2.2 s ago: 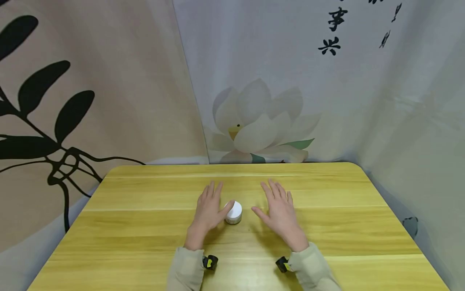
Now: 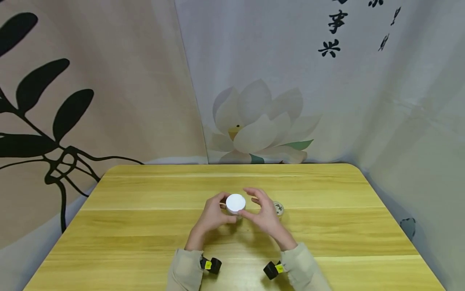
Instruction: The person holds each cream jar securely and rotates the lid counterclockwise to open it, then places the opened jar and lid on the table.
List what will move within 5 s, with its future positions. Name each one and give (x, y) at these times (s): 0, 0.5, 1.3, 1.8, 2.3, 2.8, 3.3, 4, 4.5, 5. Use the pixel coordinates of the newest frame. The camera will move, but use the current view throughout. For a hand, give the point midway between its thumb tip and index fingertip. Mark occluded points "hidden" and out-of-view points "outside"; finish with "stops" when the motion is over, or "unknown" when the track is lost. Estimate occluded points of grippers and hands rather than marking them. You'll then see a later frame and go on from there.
frosted glass cream jar: (235, 210) (243, 205) (257, 202) stops
white round jar lid: (235, 203) (245, 196) (259, 194) (261, 195) (260, 196) stops
left hand: (232, 208) (240, 202) (253, 201) stops
right hand: (237, 201) (242, 197) (251, 194) (255, 195) (256, 197) (258, 197) (255, 194) stops

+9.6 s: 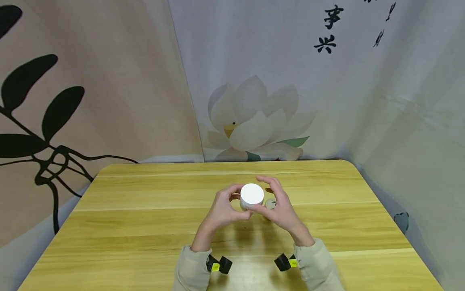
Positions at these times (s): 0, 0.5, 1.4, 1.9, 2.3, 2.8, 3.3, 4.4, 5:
frosted glass cream jar: (250, 202) (251, 203) (250, 202) (251, 203) (247, 201) (238, 200) (235, 200) stops
white round jar lid: (251, 194) (252, 194) (252, 194) (253, 194) (262, 191) (278, 196) (291, 206) (294, 216) (291, 227)
left hand: (246, 199) (248, 200) (247, 200) (247, 201) (243, 201) (234, 200) (230, 201) stops
right hand: (249, 192) (249, 192) (248, 194) (249, 194) (257, 192) (274, 198) (282, 205) (286, 216) (282, 229)

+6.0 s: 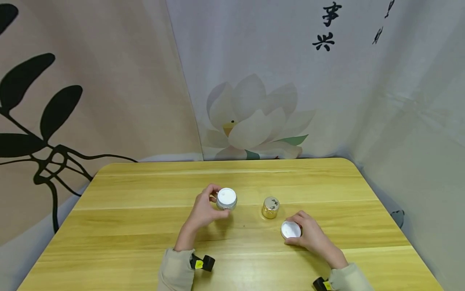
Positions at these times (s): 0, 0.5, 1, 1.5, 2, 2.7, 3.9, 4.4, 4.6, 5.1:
frosted glass cream jar: (227, 200) (227, 206) stops
gold cream jar with lid: (270, 208) (270, 208) (270, 208) (270, 208) (270, 208) (270, 208) (269, 206) (265, 193) (262, 189) (256, 184)
left hand: (223, 202) (223, 208) (221, 212) (221, 213) (237, 201) (262, 210) (264, 209) (259, 197) (256, 193) (251, 187)
right hand: (281, 231) (280, 231) (280, 232) (280, 231) (280, 231) (281, 230) (281, 231) (280, 230) (280, 230) (279, 213)

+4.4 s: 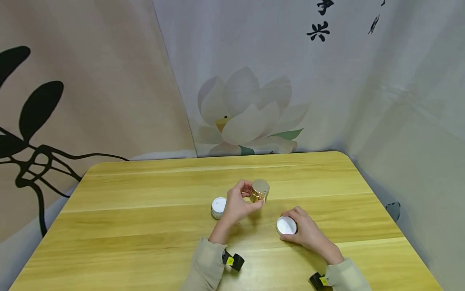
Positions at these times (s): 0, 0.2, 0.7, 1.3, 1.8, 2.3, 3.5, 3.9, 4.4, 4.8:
gold cream jar with lid: (259, 191) (256, 187) (250, 182) (246, 180) (247, 181) (247, 183) stops
left hand: (254, 195) (251, 190) (245, 185) (241, 184) (241, 185) (243, 187) stops
right hand: (276, 227) (275, 227) (274, 210) (261, 185) (245, 181) stops

